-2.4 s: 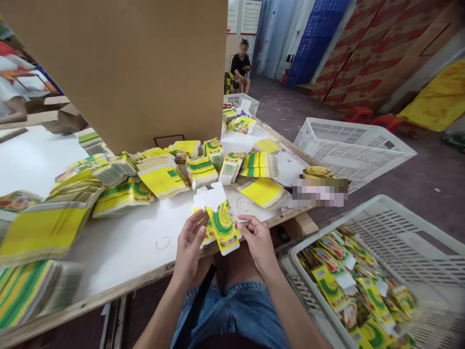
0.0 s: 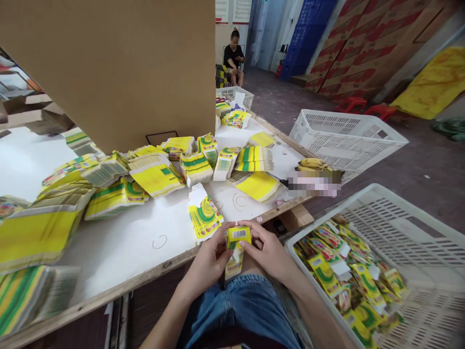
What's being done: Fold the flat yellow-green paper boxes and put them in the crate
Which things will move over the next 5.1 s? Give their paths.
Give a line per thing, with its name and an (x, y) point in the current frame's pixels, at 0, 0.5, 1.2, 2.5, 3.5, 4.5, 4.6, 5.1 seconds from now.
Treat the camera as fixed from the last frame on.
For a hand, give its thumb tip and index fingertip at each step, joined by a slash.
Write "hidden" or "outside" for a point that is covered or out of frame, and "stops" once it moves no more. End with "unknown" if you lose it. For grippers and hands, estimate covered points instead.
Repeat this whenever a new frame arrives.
yellow-green paper box: (236, 250) (242, 252) (376, 282) hidden hidden hidden hidden hidden
yellow-green paper box: hidden hidden (211, 215) (230, 247) (237, 254) (311, 254) stops
yellow-green paper box: hidden hidden hidden hidden hidden (210, 211) (211, 211) (217, 229)
left hand: (236, 252)/(236, 224) (242, 252)/(238, 225) (220, 238)/(218, 218) (226, 244)/(222, 224) (234, 246)/(235, 225) (220, 241)/(225, 221) (217, 238)/(219, 221) (210, 229)/(202, 208)
right hand: (242, 241)/(238, 225) (247, 232)/(240, 223) (226, 219)/(225, 208) (238, 238)/(235, 222) (242, 241)/(237, 227) (225, 220)/(223, 210) (224, 216)/(221, 210) (229, 229)/(229, 226)

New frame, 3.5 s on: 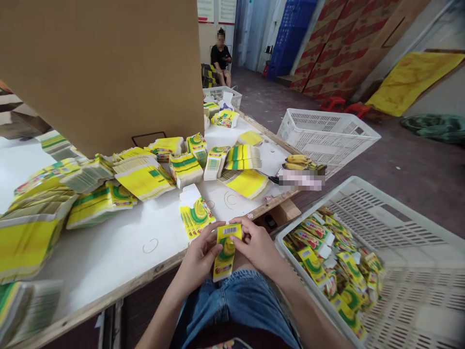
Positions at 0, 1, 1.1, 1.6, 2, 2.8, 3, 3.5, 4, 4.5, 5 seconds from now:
yellow-green paper box: (226, 251) (293, 244) stops
yellow-green paper box: hidden (200, 211) (202, 212) (207, 229) (206, 229) (213, 251) (214, 242) (221, 247) (225, 255) (228, 253) (343, 235)
left hand: (225, 244)/(225, 223) (211, 240)/(216, 221) (208, 238)/(210, 221) (200, 229)/(192, 209) (208, 231)/(209, 219) (215, 238)/(224, 233) (211, 230)/(215, 226) (216, 247)/(213, 222) (222, 251)/(221, 228) (227, 248)/(222, 225) (209, 235)/(205, 216)
right hand: (232, 238)/(227, 226) (216, 219)/(214, 209) (215, 216)/(212, 209) (219, 228)/(219, 224) (214, 235)/(217, 230) (231, 218)/(231, 216) (222, 231)/(222, 231) (230, 235)/(226, 224) (237, 230)/(227, 230) (230, 236)/(226, 226) (279, 221)/(279, 214)

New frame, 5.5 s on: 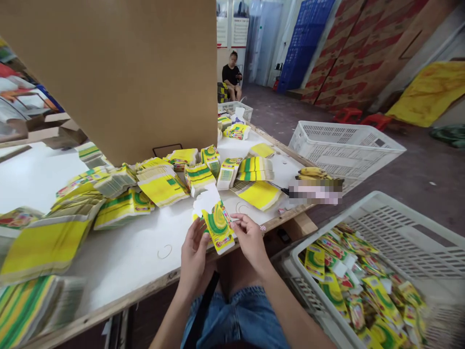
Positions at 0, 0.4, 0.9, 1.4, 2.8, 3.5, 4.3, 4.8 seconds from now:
yellow-green paper box: (219, 224) (224, 242) (228, 241) (237, 267) (353, 247) hidden hidden hidden
yellow-green paper box: hidden hidden hidden hidden (209, 224) (208, 222) (217, 241) (230, 256)
left hand: (209, 232)/(204, 220) (220, 243)/(225, 227) (224, 241)/(212, 224) (230, 262)/(225, 235) (218, 242)/(213, 226) (212, 239)/(209, 226) (217, 234)/(216, 230) (226, 253)/(222, 235)
right hand: (231, 223)/(229, 218) (231, 238)/(228, 235) (231, 242)/(234, 237) (243, 241)/(240, 249) (278, 231)/(280, 224) (217, 227)/(217, 219) (222, 236)/(223, 239) (233, 242)/(229, 235)

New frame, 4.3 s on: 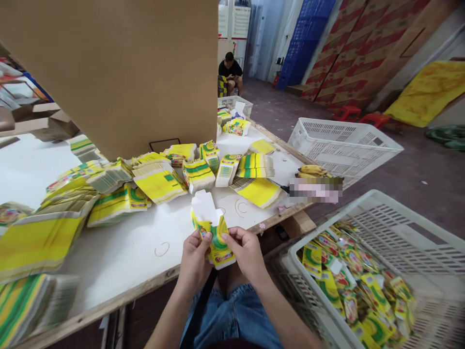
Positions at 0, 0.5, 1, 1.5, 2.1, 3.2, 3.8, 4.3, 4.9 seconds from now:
yellow-green paper box: (217, 239) (230, 255) (232, 255) (232, 260) (372, 252) hidden hidden hidden hidden
small stack of flat yellow-green boxes: (199, 215) (199, 215) (199, 215) (199, 215) (204, 223) (181, 227) (198, 276) (185, 286) (206, 217)
rubber band: hidden hidden hidden hidden hidden (204, 237) (230, 204) (234, 189) (227, 203)
left hand: (217, 232)/(216, 228) (226, 251)/(222, 232) (228, 250)/(225, 231) (229, 251)/(227, 230) (202, 229)/(201, 218) (184, 226)/(178, 222) (199, 265)/(202, 247) (193, 269)/(197, 250) (207, 222)/(195, 208)
right hand: (222, 234)/(222, 236) (234, 240)/(229, 233) (243, 232)/(240, 224) (233, 241)/(229, 229) (271, 229)/(269, 226) (205, 238)/(206, 245) (228, 206)/(230, 213) (237, 193)/(236, 197) (212, 226)/(212, 218)

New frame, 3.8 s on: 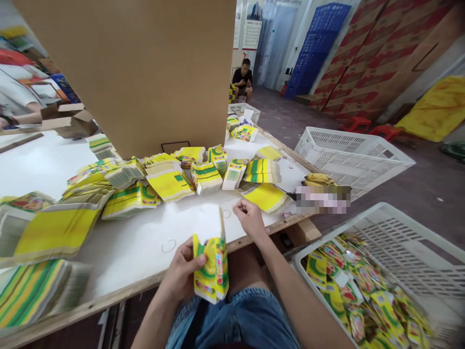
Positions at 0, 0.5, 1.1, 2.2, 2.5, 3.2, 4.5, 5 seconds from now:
small stack of flat yellow-green boxes: (210, 266) (194, 278) (212, 217) stops
rubber band: (236, 206) (240, 191) (233, 204) stops
yellow-green paper box: hidden hidden hidden (224, 235) (227, 240) (236, 257) hidden hidden
yellow-green paper box: hidden hidden hidden hidden hidden hidden (220, 220) (227, 232)
left hand: (207, 260)/(209, 245) (200, 265)/(203, 248) (213, 222)/(201, 208) (226, 237)/(225, 221) (224, 230)/(222, 224) (232, 254)/(224, 224) (224, 240)/(221, 221) (214, 231)/(216, 220)
right hand: (234, 208)/(236, 215) (243, 196)/(242, 199) (217, 226)/(217, 219) (227, 234)/(227, 229) (229, 234)/(232, 239) (243, 234)/(240, 226) (246, 226)/(246, 223) (237, 227)/(236, 227)

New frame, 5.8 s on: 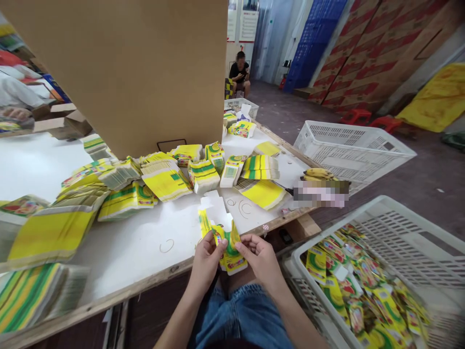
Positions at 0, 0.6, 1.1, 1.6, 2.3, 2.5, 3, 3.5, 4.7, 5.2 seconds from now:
yellow-green paper box: (229, 245) (235, 249) (232, 244) (234, 250) (237, 257) (237, 259) (272, 251) hidden hidden hidden
yellow-green paper box: hidden hidden hidden hidden hidden hidden hidden (219, 219) (221, 234) (228, 243)
left hand: (228, 240)/(227, 233) (238, 251)/(241, 241) (231, 239)/(232, 243) (229, 247)/(224, 224) (233, 250)/(232, 230) (236, 251)/(235, 230) (246, 249)/(242, 225) (225, 244)/(223, 227) (220, 229)/(219, 230) (225, 243)/(218, 219)
right hand: (235, 243)/(236, 245) (235, 240)/(233, 248) (239, 237)/(240, 225) (242, 241)/(240, 225) (243, 241)/(237, 233) (242, 245)/(240, 232) (276, 238)/(274, 233) (227, 220)/(228, 219) (228, 238)/(231, 245) (234, 235)/(232, 217)

